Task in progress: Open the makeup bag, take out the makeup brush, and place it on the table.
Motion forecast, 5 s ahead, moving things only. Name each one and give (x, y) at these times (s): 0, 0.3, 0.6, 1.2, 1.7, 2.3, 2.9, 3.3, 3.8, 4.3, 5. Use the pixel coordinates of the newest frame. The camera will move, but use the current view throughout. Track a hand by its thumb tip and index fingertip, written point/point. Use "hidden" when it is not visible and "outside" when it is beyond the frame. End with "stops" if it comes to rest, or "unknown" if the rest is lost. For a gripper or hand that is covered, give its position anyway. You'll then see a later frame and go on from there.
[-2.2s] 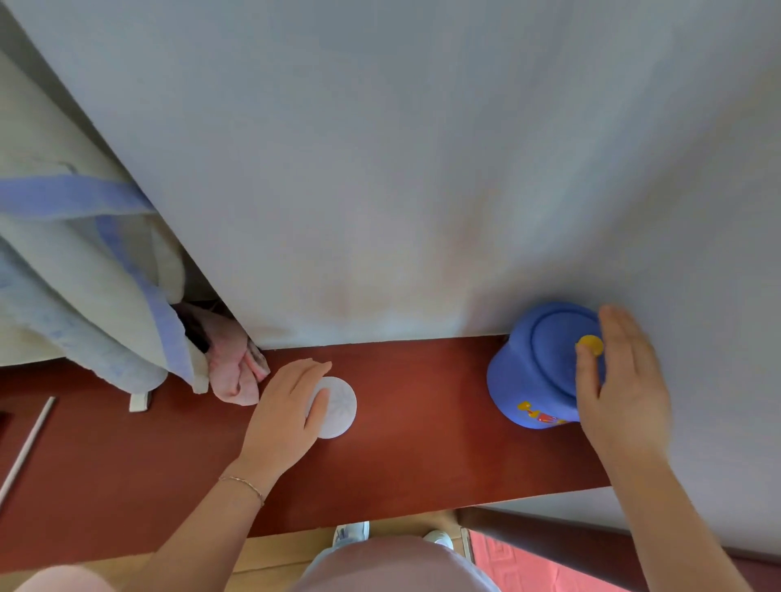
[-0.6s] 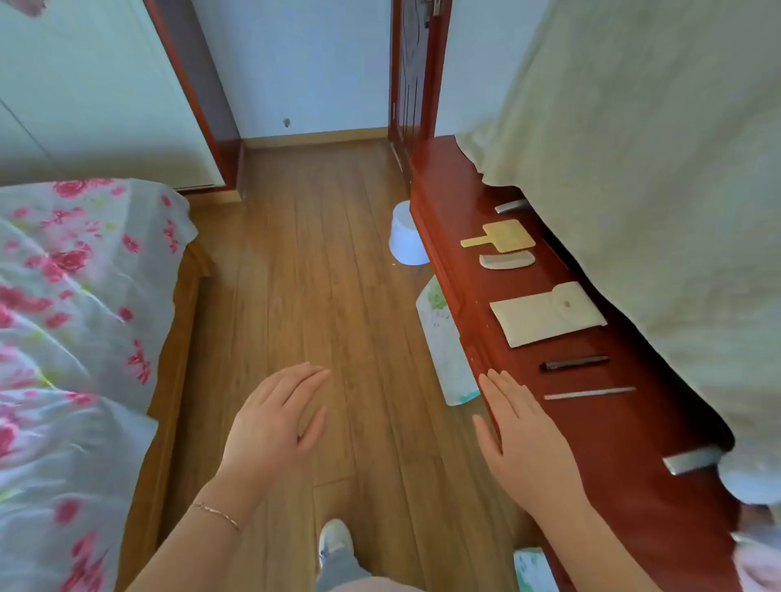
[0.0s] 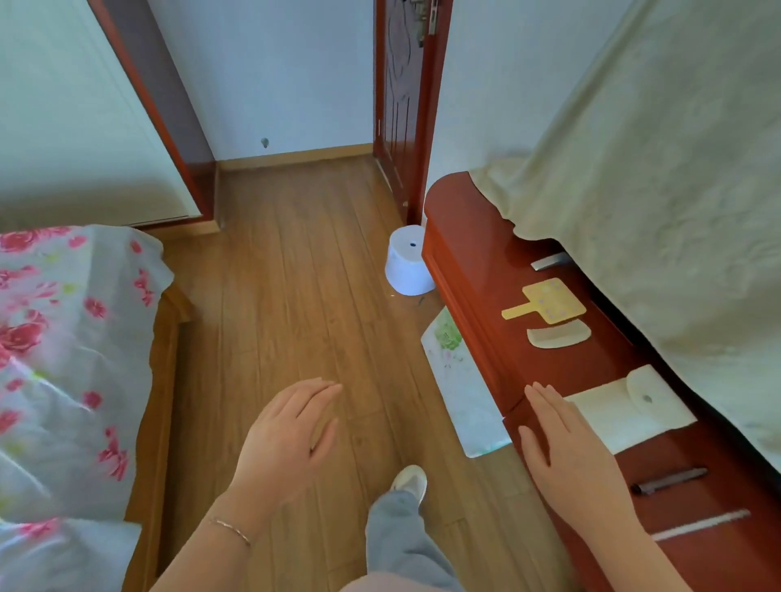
cream makeup pouch: (625, 413) (625, 413) (625, 413) (625, 413) (625, 413) (614, 407) (604, 363) (600, 356) (593, 334) (575, 337) (563, 304)
slim makeup brush in clear sleeve: hidden hidden hidden hidden hidden hidden hidden hidden hidden (640, 334) (596, 371)
left hand: (338, 411)/(340, 394) (400, 293)/(404, 281) (475, 263)/(482, 258) (530, 288)/(542, 295) (574, 325)/(590, 334) (626, 387)/(620, 379) (636, 349)/(637, 359) (619, 345)/(629, 354) (616, 325)/(621, 339) (601, 333)/(599, 345) (576, 297)/(572, 305)
right hand: (520, 433)/(526, 390) (530, 330)/(539, 305) (560, 299)/(570, 295) (572, 324)/(597, 322) (615, 372)/(651, 370) (634, 408)/(633, 406) (646, 366)/(645, 367) (766, 392)/(766, 390) (647, 335)/(664, 354) (652, 360)/(658, 355) (650, 385)/(652, 382)

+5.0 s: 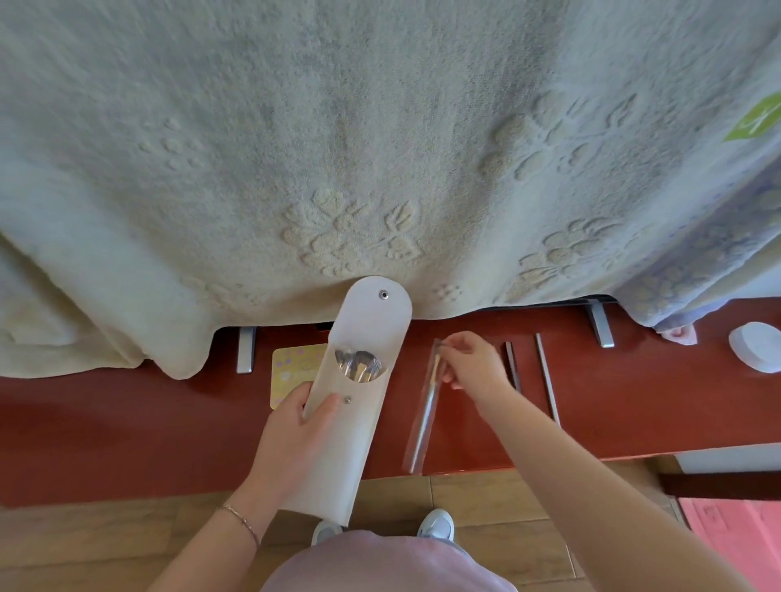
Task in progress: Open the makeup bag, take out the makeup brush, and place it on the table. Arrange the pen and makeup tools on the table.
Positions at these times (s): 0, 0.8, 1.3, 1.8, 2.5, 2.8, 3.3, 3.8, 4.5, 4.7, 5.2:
cream makeup pouch: (343, 419) (382, 430) (333, 422) (345, 428) (397, 414) (397, 417) (399, 411) (411, 418) (480, 392) (473, 390) (472, 392)
slim makeup brush in clear sleeve: (425, 409) (407, 407) (396, 405) stops
wider makeup brush in clear sleeve: hidden (411, 376) (467, 362) (414, 415) hidden hidden hidden hidden (447, 392) stops
left hand: (340, 397)/(341, 394) (383, 401)/(384, 394) (328, 396)/(331, 398) (339, 403)/(342, 405) (395, 356)/(402, 366) (391, 345)/(407, 374) (403, 363)/(403, 370) (412, 376)/(415, 374) (455, 386)/(441, 362) (468, 387)/(458, 364) (456, 379)/(453, 364)
right hand: (442, 350)/(440, 347) (410, 373)/(417, 369) (509, 310)/(507, 309) (424, 351)/(425, 341) (431, 367)/(411, 358) (429, 376)/(413, 376) (421, 376)/(443, 321) (412, 377)/(410, 370) (474, 362)/(481, 361) (466, 358)/(474, 358) (474, 363)/(493, 337)

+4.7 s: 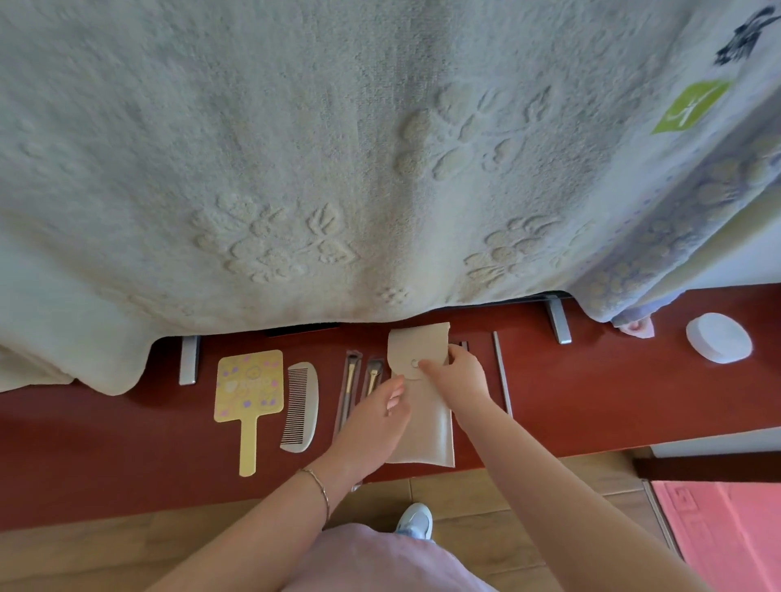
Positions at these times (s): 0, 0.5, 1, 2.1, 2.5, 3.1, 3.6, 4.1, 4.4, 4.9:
dark makeup pen: (464, 347) (466, 364) (468, 382) (484, 379) (507, 387) (501, 434) (466, 390) (464, 393) (468, 388) (477, 380)
short dark pen cap: hidden hidden hidden hidden hidden (510, 303) (473, 333) (469, 343) (467, 336) (467, 336)
thin white makeup pencil: (503, 375) (503, 375) (503, 375) (503, 375) (503, 375) (503, 375) (503, 375) (503, 375) (503, 375) (522, 386)
left hand: (414, 393)/(409, 368) (404, 384)/(404, 368) (421, 380)/(433, 364) (492, 389)/(492, 399) (516, 396)/(525, 417) (515, 442)/(517, 471) (473, 396)/(455, 399) (472, 402)/(450, 399) (473, 398)/(453, 396) (529, 376)/(510, 385)
right hand: (419, 361)/(428, 360) (428, 366)/(449, 338) (465, 357)/(478, 360) (482, 335)/(491, 353) (491, 343)/(502, 360) (505, 291)/(512, 311) (467, 328)/(493, 333) (451, 326)/(481, 342) (487, 338)/(500, 344) (521, 349)/(533, 366)

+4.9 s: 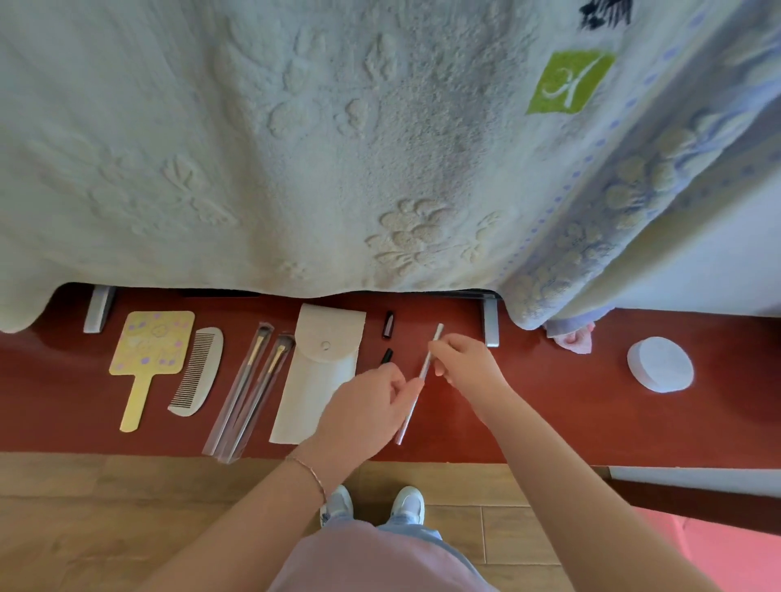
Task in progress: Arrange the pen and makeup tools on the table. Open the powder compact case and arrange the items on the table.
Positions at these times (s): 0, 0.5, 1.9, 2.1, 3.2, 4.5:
thin white makeup pencil: (420, 383) (427, 402) (411, 398) (411, 394) stops
round white powder compact: (660, 364) (660, 364) (660, 364) (660, 364) (660, 364) (699, 410)
left hand: (420, 374)/(406, 380) (433, 396)/(432, 408) (423, 387)/(401, 388) (430, 389)/(401, 384) (641, 420)/(640, 396) (676, 370)/(702, 385)
right hand: (432, 346)/(438, 364) (441, 348)/(433, 363) (417, 316)/(432, 324) (429, 312)/(441, 324) (735, 458)/(732, 431) (722, 427)/(699, 367)

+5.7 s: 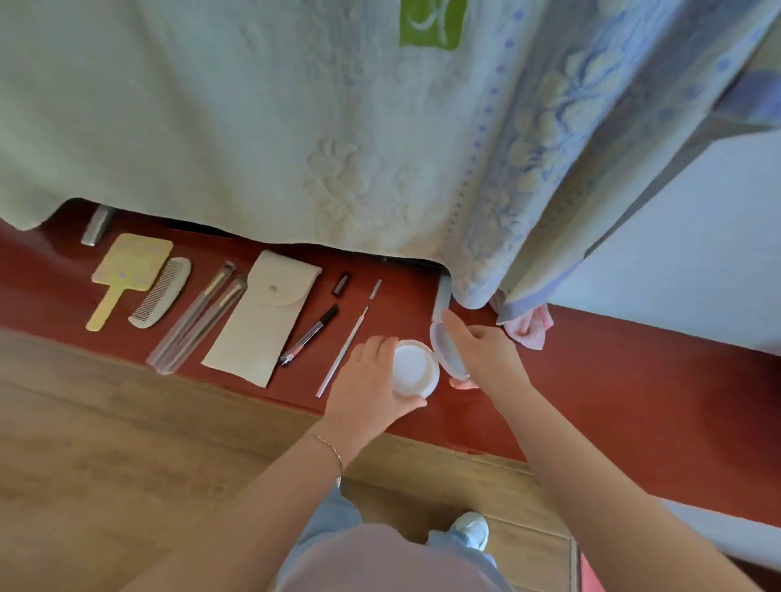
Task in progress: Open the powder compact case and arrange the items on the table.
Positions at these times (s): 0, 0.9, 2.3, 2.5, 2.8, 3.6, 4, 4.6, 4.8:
wider makeup brush in clear sleeve: (203, 326) (203, 326) (203, 326) (203, 326) (203, 326) (203, 326) (203, 326) (181, 338) (182, 339)
cream comb: (161, 293) (161, 293) (161, 293) (161, 293) (161, 293) (150, 288) (151, 288) (141, 285) (141, 285)
left hand: (427, 396)/(399, 332) (402, 394)/(387, 329) (262, 374)/(268, 351) (272, 380)/(277, 345) (230, 348)/(237, 323) (121, 328)/(130, 293) (113, 324)/(120, 294) (92, 309)/(111, 295) (91, 307)/(110, 294)
right hand: (443, 312)/(451, 357) (459, 317)/(461, 347) (365, 418)/(379, 375) (390, 405)/(400, 364) (345, 372)/(358, 332) (130, 305)/(163, 265) (131, 312)/(167, 270) (172, 307)/(203, 262) (174, 308)/(197, 263)

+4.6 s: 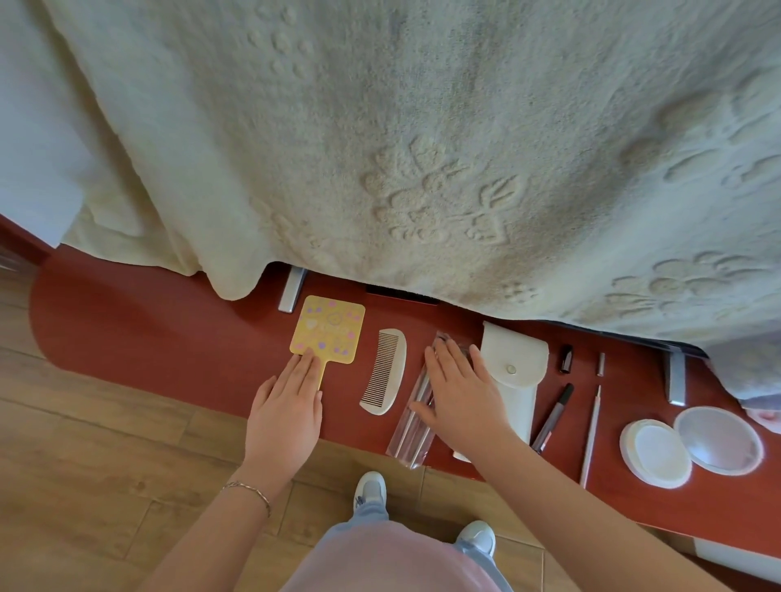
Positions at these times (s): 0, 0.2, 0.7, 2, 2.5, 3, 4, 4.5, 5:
cream makeup pouch: (510, 391) (510, 391) (510, 391) (510, 391) (510, 391) (502, 402) (494, 395) stops
slim makeup brush in clear sleeve: (415, 400) (416, 399) (426, 355) (409, 374) stops
wider makeup brush in clear sleeve: (425, 427) (424, 428) (448, 382) (439, 409) (432, 394) (437, 385) stops
left hand: (316, 391)/(313, 367) (312, 388)/(311, 366) (311, 388)/(313, 365) (401, 439)/(410, 413) (398, 446)/(410, 416) (456, 473)/(468, 426) (458, 474)/(466, 431) (525, 455)/(563, 434) (516, 476)/(545, 449)
right hand: (406, 391)/(425, 336) (405, 390)/(416, 336) (366, 385)/(378, 327) (426, 415)/(450, 370) (420, 392)/(432, 342) (476, 400)/(495, 341) (554, 365)/(560, 345) (581, 436)/(585, 423) (565, 357)/(552, 331)

